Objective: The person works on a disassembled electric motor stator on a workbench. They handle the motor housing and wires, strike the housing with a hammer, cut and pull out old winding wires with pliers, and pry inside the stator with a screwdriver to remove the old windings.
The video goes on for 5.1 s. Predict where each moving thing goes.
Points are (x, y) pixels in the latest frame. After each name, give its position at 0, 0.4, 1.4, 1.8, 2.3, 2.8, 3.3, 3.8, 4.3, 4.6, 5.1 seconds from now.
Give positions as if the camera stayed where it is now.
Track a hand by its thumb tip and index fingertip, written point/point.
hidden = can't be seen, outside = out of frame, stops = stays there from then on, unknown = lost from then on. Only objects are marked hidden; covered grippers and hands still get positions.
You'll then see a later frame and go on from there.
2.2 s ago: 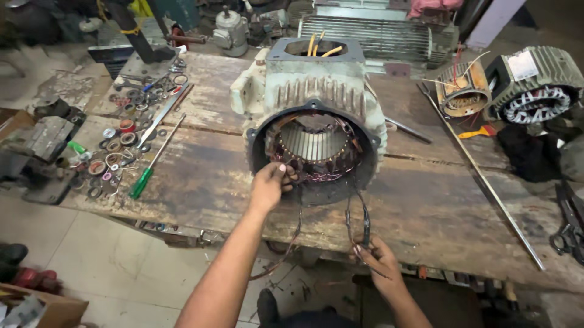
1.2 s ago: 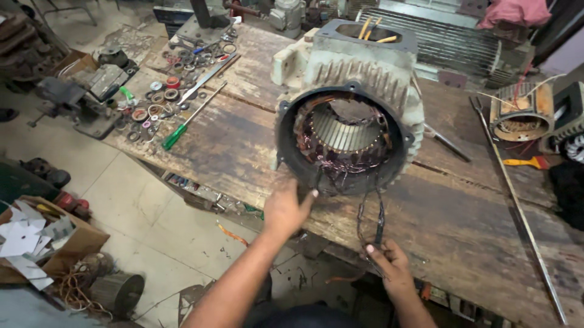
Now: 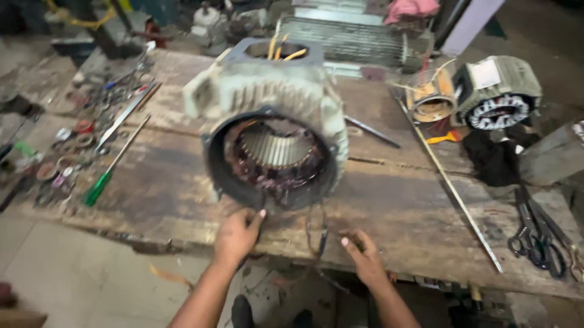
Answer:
metal hammer: (367, 128) (367, 128) (408, 197) (358, 259) (243, 199) (262, 192) (229, 207) (277, 202) (275, 203) (279, 193) (244, 192)
orange-tipped lead wire bundle: (251, 255) (205, 267) stops
left hand: (261, 215)/(254, 221) (256, 195)/(265, 176) (234, 210)/(243, 197) (212, 221)/(211, 206) (214, 156)/(180, 97) (230, 103)/(216, 82) (231, 104)/(215, 79) stops
right hand: (345, 242)/(344, 236) (356, 155)/(370, 142) (414, 226)/(409, 229) (367, 282)/(360, 278) (281, 222)/(284, 225) (291, 232)/(294, 221) (273, 236)/(281, 227) (303, 229)/(297, 228) (297, 222)/(285, 231) (293, 224)/(290, 230) (276, 223)/(274, 225)

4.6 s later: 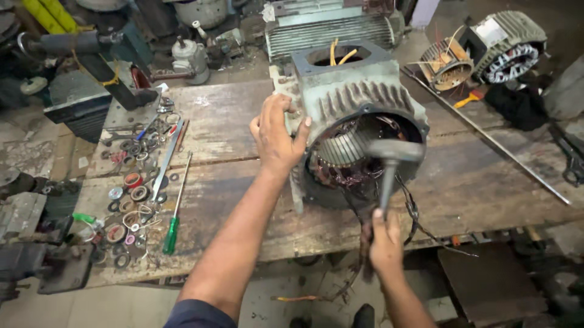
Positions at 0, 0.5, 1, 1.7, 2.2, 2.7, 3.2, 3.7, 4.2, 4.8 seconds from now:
metal hammer: (387, 185) (361, 193) (336, 217) (333, 201) (335, 197) (380, 212) (392, 228) (383, 220) (385, 225) (406, 250)
left hand: (310, 120)/(288, 99) (309, 122)/(288, 101) (303, 121)/(287, 109) (298, 135)/(272, 119) (309, 139)/(280, 114) (323, 139)/(288, 113) (327, 141)/(291, 110) (329, 141)/(291, 105) (326, 142)/(291, 109) (323, 143)/(295, 110)
right hand: (372, 218)/(367, 225) (358, 221)/(354, 224) (345, 236)/(338, 251) (339, 220)/(329, 230) (338, 212)/(325, 221) (374, 232)/(357, 235) (369, 234)/(358, 235) (374, 246)/(359, 244) (364, 236)/(351, 240) (385, 274)/(380, 273)

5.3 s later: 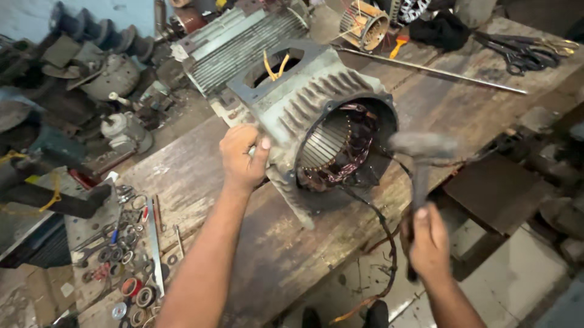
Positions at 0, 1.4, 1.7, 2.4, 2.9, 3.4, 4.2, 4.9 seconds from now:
metal hammer: (421, 185) (397, 189) (398, 197) (393, 185) (384, 135) (385, 197) (402, 168) (393, 165)
left hand: (270, 140)/(254, 149) (336, 114)/(309, 72) (339, 104)/(311, 78) (335, 89)/(305, 78) (340, 89)/(309, 76) (349, 92)/(318, 71) (333, 107)/(317, 76) (340, 106)/(308, 82)
right hand: (417, 216)/(405, 228) (402, 212)/(404, 208) (417, 216)/(424, 208) (428, 176)/(424, 162) (407, 147)/(417, 137) (423, 174)/(415, 165) (437, 172)/(430, 150) (421, 175)/(431, 160)

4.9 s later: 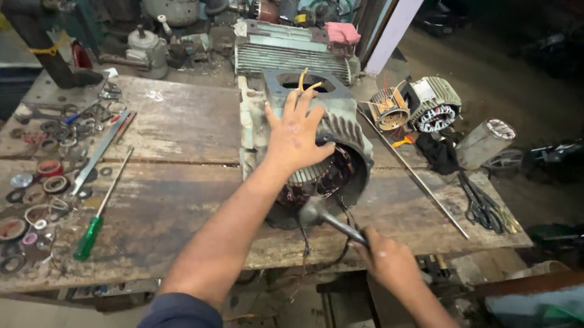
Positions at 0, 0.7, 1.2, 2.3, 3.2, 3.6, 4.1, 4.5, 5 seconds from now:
metal hammer: (339, 226) (347, 201) (356, 265) (299, 214) (306, 218) (281, 216) (339, 239) (424, 222) (344, 196)
left hand: (330, 149)/(319, 115) (337, 151)/(331, 119) (336, 150)/(328, 117) (330, 148)/(316, 120) (329, 150)/(316, 124) (328, 149)/(315, 123) (331, 149)/(318, 123) (326, 145)/(314, 118) (314, 272)/(302, 255)
right hand: (355, 248)/(369, 241) (370, 213)/(377, 211) (378, 262)/(390, 256) (298, 234)/(303, 239) (297, 242)/(294, 251) (292, 233)/(287, 242) (344, 264)/(335, 276) (426, 245)/(430, 245) (344, 199)/(344, 197)

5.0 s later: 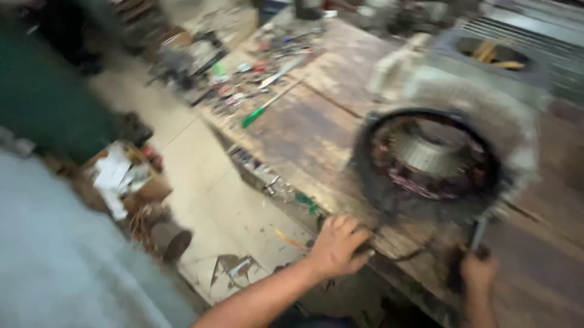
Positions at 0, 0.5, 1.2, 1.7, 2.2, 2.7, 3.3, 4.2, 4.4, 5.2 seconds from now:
metal hammer: (478, 235) hidden hidden hidden hidden hidden hidden hidden hidden (510, 251)
teal-handled pliers: hidden hidden hidden hidden hidden hidden hidden (214, 178) (212, 159) (392, 236)
left hand: (369, 256)/(368, 233) (292, 194)/(293, 189) (235, 198)/(239, 199) (244, 200)/(248, 202) (255, 208)/(257, 207) (251, 197)/(253, 196) (242, 201)/(246, 201) (205, 175)/(212, 170) (208, 159)/(219, 153) (379, 207)/(377, 195)
right hand: (474, 237)/(477, 237) (295, 218)/(300, 205) (284, 167)/(296, 155) (288, 165)/(296, 154) (295, 153)/(305, 154) (296, 148)/(302, 153) (291, 144)/(285, 152) (209, 183)/(210, 183) (202, 167)/(206, 155) (389, 252)/(385, 240)

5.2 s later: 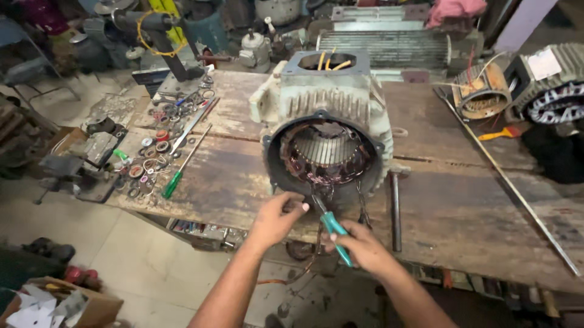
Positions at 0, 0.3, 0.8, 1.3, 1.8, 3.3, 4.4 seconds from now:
teal-handled pliers: (331, 224) (330, 182) (314, 186) (315, 181) (315, 191) (337, 212) (306, 172)
left hand: (306, 206)/(302, 197) (277, 177)/(261, 164) (278, 177)/(261, 158) (276, 176)/(260, 158) (277, 172)/(256, 154) (269, 190)/(270, 186) (272, 164)/(250, 137)
right hand: (334, 239)/(329, 231) (336, 199)/(343, 193) (318, 186)/(318, 192) (306, 180)/(316, 186) (311, 192)/(312, 194) (337, 220)/(336, 223) (307, 167)/(307, 172)

